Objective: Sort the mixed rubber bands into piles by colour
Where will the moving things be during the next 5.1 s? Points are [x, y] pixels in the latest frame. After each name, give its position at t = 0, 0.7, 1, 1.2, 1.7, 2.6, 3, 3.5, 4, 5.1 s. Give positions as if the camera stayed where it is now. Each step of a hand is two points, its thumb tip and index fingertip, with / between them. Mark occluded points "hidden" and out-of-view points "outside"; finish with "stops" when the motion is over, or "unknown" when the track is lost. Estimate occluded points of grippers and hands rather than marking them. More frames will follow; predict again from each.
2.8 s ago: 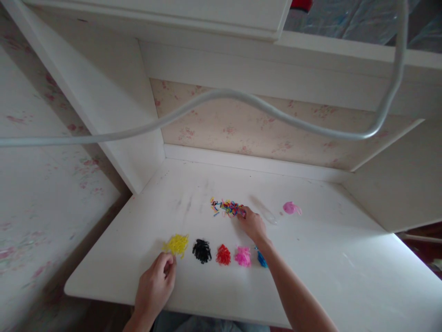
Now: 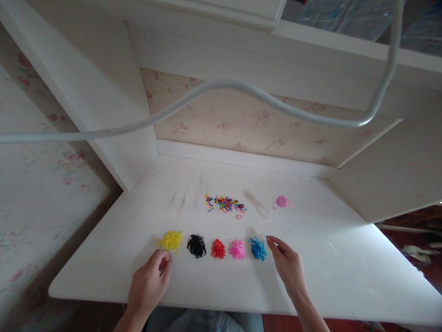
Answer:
red rubber band: [238, 217] [238, 217] [238, 216] [230, 225] [224, 239] hidden hidden hidden hidden hidden
left hand: [169, 259]/[167, 263] [193, 261]/[185, 269] [183, 268]/[176, 277] [186, 265]/[179, 273] [186, 264]/[179, 272] [228, 211]/[224, 213] [224, 211]/[222, 213] [222, 219]/[221, 220] [218, 252]/[218, 252] [181, 263]/[172, 284]
right hand: [268, 240]/[266, 239] [250, 224]/[246, 224] [240, 217]/[238, 218] [235, 225]/[232, 229] [231, 240]/[228, 248] [278, 257]/[272, 254] [279, 258]/[272, 256] [278, 258]/[272, 256] [277, 258]/[272, 256] [247, 213]/[245, 212]

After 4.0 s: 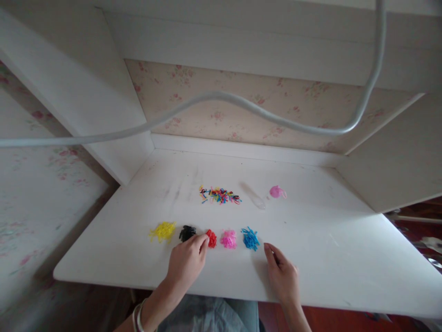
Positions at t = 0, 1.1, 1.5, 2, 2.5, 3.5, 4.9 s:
red rubber band: hidden [236, 203] [235, 204] [213, 233] hidden hidden hidden
blue rubber band: [204, 201] [204, 201] [204, 201] [204, 201] [204, 201] [204, 200] [241, 231]
left hand: [206, 241]/[208, 242] [170, 252]/[161, 271] [169, 252]/[161, 270] [171, 252]/[163, 269] [175, 248]/[168, 264] [204, 202]/[204, 202] [241, 230]/[238, 233]
right hand: [267, 248]/[264, 246] [239, 204]/[239, 203] [238, 206]/[238, 208] [217, 234]/[214, 238] [230, 240]/[225, 236] [266, 246]/[260, 244] [268, 246]/[262, 244]

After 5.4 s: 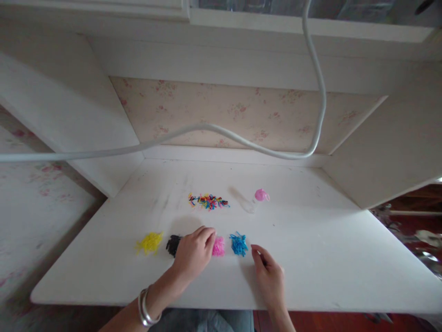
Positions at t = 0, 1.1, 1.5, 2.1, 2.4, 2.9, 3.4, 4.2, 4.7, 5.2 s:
blue rubber band: hidden [227, 209] [234, 227] hidden hidden hidden hidden hidden hidden hidden
yellow rubber band: hidden hidden hidden hidden hidden [192, 205] [192, 204] [148, 234] hidden hidden
left hand: [214, 236]/[216, 240] [155, 256]/[157, 256] [159, 256]/[160, 255] [172, 249]/[174, 249] [187, 226]/[188, 227] [191, 208]/[192, 208] [191, 204]/[192, 206] [149, 235]/[150, 233] [141, 250]/[144, 246] [145, 258]/[148, 254]
right hand: [254, 250]/[251, 248] [230, 210]/[230, 211] [237, 228]/[236, 230] [254, 251]/[253, 249] [254, 251]/[253, 248] [256, 249]/[253, 247] [256, 249]/[253, 247] [248, 239]/[248, 237] [187, 205]/[190, 207] [183, 206]/[185, 210]

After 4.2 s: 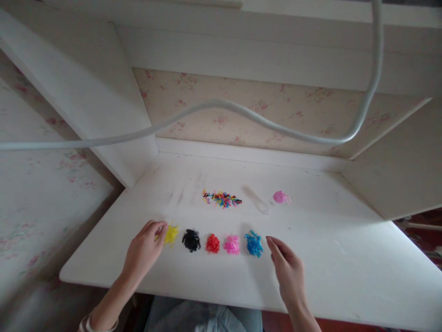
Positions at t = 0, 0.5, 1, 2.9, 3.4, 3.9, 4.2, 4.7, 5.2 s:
yellow rubber band: hidden hidden hidden [203, 191] [201, 193] [189, 196] [170, 230] hidden hidden
left hand: [168, 228]/[168, 225] [160, 241]/[162, 238] [164, 249]/[166, 246] [200, 195]/[203, 193] [199, 195]/[200, 194] [186, 198]/[188, 199] [167, 231]/[168, 231] [164, 241]/[166, 234] [173, 251]/[176, 246]
right hand: [268, 240]/[265, 238] [203, 201]/[205, 202] [200, 201]/[201, 205] unknown

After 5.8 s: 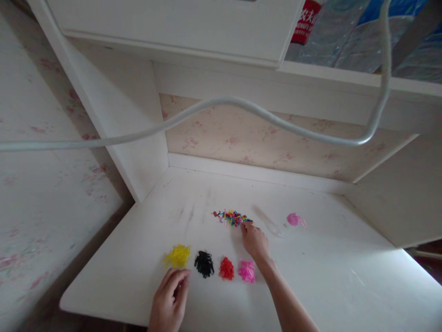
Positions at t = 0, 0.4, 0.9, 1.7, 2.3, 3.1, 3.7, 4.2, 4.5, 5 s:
blue rubber band: [243, 224] [249, 245] [254, 246] hidden hidden hidden hidden hidden hidden hidden
red rubber band: hidden hidden hidden hidden [238, 227] [248, 247] [233, 259] hidden hidden hidden
left hand: [187, 281]/[191, 274] [191, 280]/[195, 273] [193, 282]/[195, 275] [225, 269]/[227, 267] [240, 231]/[235, 231] [245, 251]/[241, 253] [234, 262]/[232, 265] [192, 273]/[193, 278] stops
right hand: [243, 225]/[242, 228] [259, 239]/[256, 242] [260, 247]/[257, 249] [295, 278]/[289, 275] [297, 282]/[289, 277] [297, 281]/[288, 276] [295, 281]/[286, 277] [277, 258]/[271, 258] [255, 237]/[252, 238] [249, 225]/[248, 228]

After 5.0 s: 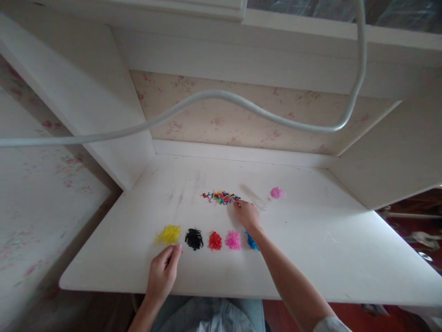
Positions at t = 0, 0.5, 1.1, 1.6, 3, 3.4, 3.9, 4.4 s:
pink rubber band: [235, 202] [237, 229] hidden hidden hidden hidden hidden hidden
left hand: [180, 249]/[183, 253] [183, 249]/[185, 256] [182, 251]/[184, 257] [183, 250]/[185, 259] [211, 205]/[209, 205] [211, 200]/[209, 200] [208, 201]/[210, 202] [215, 205]/[216, 209]
right hand: [236, 202]/[236, 205] [241, 228]/[239, 238] [223, 213]/[222, 212] [220, 207]/[219, 210] [270, 240]/[266, 240] stops

